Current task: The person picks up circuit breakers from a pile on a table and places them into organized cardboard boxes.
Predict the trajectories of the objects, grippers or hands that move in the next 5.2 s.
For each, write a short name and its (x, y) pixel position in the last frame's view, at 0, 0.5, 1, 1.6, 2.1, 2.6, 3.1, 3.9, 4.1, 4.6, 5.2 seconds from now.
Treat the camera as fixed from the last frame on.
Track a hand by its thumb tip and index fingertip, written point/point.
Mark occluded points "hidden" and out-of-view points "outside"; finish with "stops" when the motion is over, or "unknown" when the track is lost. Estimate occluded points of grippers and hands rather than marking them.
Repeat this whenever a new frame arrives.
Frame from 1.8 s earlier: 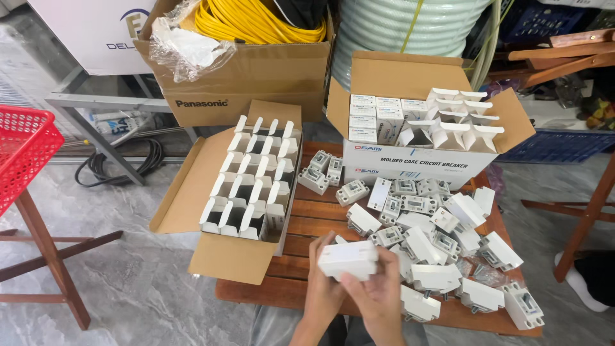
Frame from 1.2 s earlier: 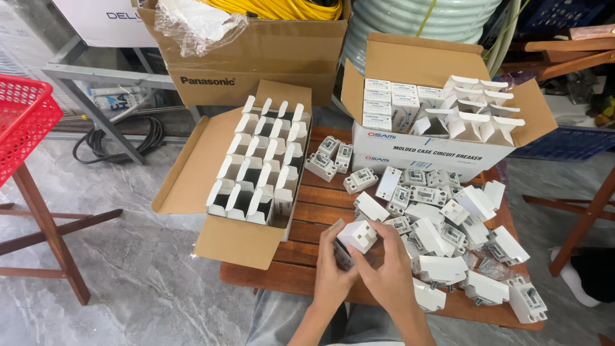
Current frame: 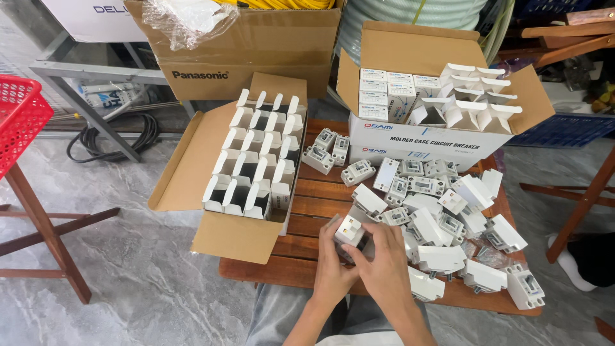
white circuit breaker: (350, 232) (348, 239) (343, 241) (335, 229) stops
small white product box: (344, 249) (351, 237) (347, 239) (340, 227) (339, 225) (338, 226) (341, 226) stops
small clear bag of screws: hidden hidden hidden hidden hidden (504, 241) (413, 232) (388, 228) (370, 230) hidden hidden
left hand: (362, 255)/(342, 220) (362, 254)/(348, 225) (354, 254)/(342, 231) (332, 249)/(320, 217) (333, 248)/(319, 217) (333, 248)/(318, 218) (339, 246)/(321, 218) (344, 246)/(322, 218) (344, 246)/(323, 219) (340, 245)/(324, 218) (335, 246)/(328, 222)
right hand: (347, 247)/(363, 228) (353, 257)/(357, 235) (364, 257)/(363, 237) (500, 254)/(495, 256) (521, 262)/(518, 259) (514, 241)/(522, 235) (420, 223)/(418, 218) (394, 227)/(386, 226) (378, 227)/(363, 226) (362, 227)/(347, 215) (351, 230)/(350, 214)

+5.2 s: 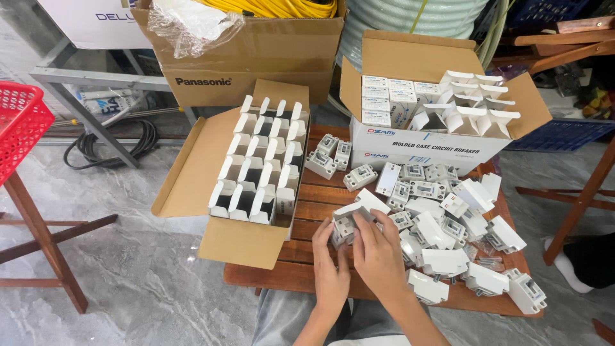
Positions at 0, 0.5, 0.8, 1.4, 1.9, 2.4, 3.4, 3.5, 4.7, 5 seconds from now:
small white product box: (349, 226) (345, 226) (348, 231) (348, 232) (349, 234) (348, 235) (373, 214) (420, 167) (428, 90) (432, 98)
left hand: (341, 248)/(334, 224) (345, 241)/(342, 227) (343, 235)/(341, 226) (339, 232)/(341, 223) (344, 236)/(346, 221) (339, 239)/(348, 232) (321, 228)/(345, 226) (320, 227)/(342, 225) (325, 225)/(345, 228) (326, 226)/(347, 229)
right hand: (357, 231)/(356, 215) (362, 234)/(355, 226) (360, 240)/(359, 238) (356, 241)/(352, 233) (359, 240)/(349, 231) (360, 242)/(350, 235) (370, 221)/(389, 204) (423, 174)/(450, 158) (423, 93)/(437, 102) (443, 76)/(436, 80)

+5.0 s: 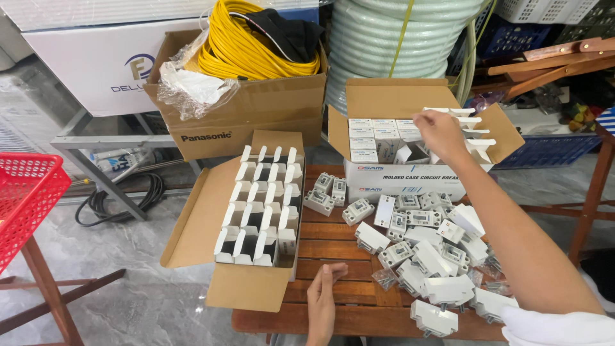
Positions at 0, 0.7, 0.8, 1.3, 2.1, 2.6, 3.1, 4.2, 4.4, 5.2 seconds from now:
white circuit breaker: (372, 238) (372, 238) (372, 238) (372, 238) (363, 241) (340, 261) (339, 265) (345, 267) (340, 265) (338, 264)
left hand: (324, 267)/(346, 268) (336, 272)/(348, 273) (337, 273)/(349, 274) (338, 273)/(350, 274) (337, 272)/(348, 271) (350, 281)/(341, 263) (350, 281)/(337, 253) (354, 286)/(344, 256) (350, 282)/(339, 253) (345, 285)/(332, 253)
right hand: (417, 116)/(412, 119) (376, 272)/(386, 258) (378, 277)/(395, 257) (387, 252)/(396, 254) (365, 241)/(360, 234) (351, 251)/(348, 244) (343, 279)/(345, 249) (357, 270)/(349, 254) (344, 279)/(345, 251) (343, 281)/(337, 261)

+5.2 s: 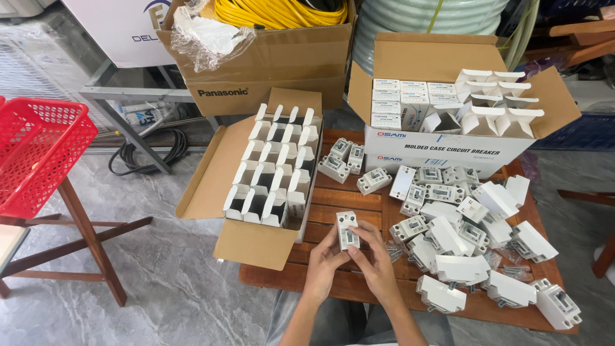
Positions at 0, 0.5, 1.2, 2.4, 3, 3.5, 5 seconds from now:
left hand: (353, 252)/(344, 219) (353, 253)/(340, 216) (342, 248)/(335, 218) (335, 235)/(332, 237) (335, 237)/(334, 221) (338, 240)/(341, 228) (336, 238)/(330, 217)
right hand: (351, 247)/(348, 228) (351, 249)/(349, 232) (353, 245)/(354, 222) (350, 246)/(347, 226) (355, 244)/(358, 224) (363, 239)/(360, 221) (352, 245)/(352, 221)

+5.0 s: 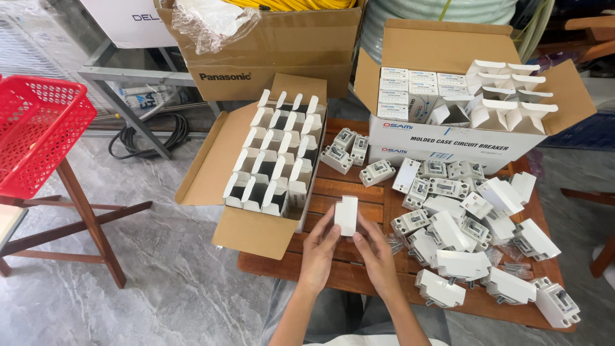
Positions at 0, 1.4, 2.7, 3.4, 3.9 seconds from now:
white circuit breaker: (346, 215) (353, 227) (351, 225) (352, 219) (357, 219)
left hand: (339, 229)/(334, 207) (342, 230)/(342, 212) (347, 242)/(342, 215) (346, 232)/(342, 212) (349, 234)/(345, 214)
right hand: (355, 236)/(355, 212) (366, 232)/(359, 221) (355, 239)/(359, 217) (359, 233)/(362, 214) (375, 227)/(367, 211)

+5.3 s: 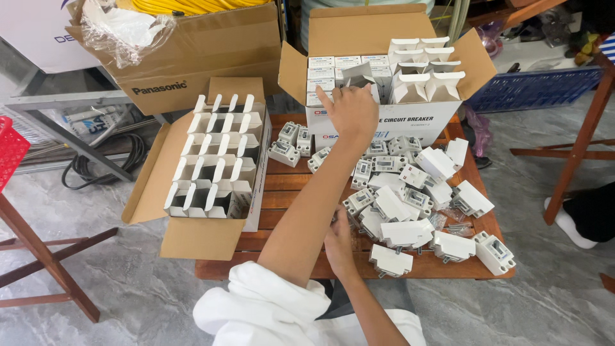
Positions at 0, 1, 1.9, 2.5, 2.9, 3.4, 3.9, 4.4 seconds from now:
small white product box: (358, 80) (289, 219) (300, 238) stops
small clear bag of screws: (348, 232) (348, 232) (348, 232) (348, 232) (348, 232) (348, 232) (357, 226) (311, 231)
left hand: (368, 86)/(356, 101) (310, 240)/(293, 209) (321, 248)/(298, 216) (321, 248)/(296, 217) (321, 250)/(296, 217) (323, 246)/(283, 219) stops
right hand: (315, 219)/(321, 207) (295, 249)/(318, 226) (293, 237)/(307, 218) (294, 237)/(309, 213) (298, 243)/(309, 224) (351, 236)/(360, 232) (357, 222)/(368, 216) (315, 235)/(309, 230)

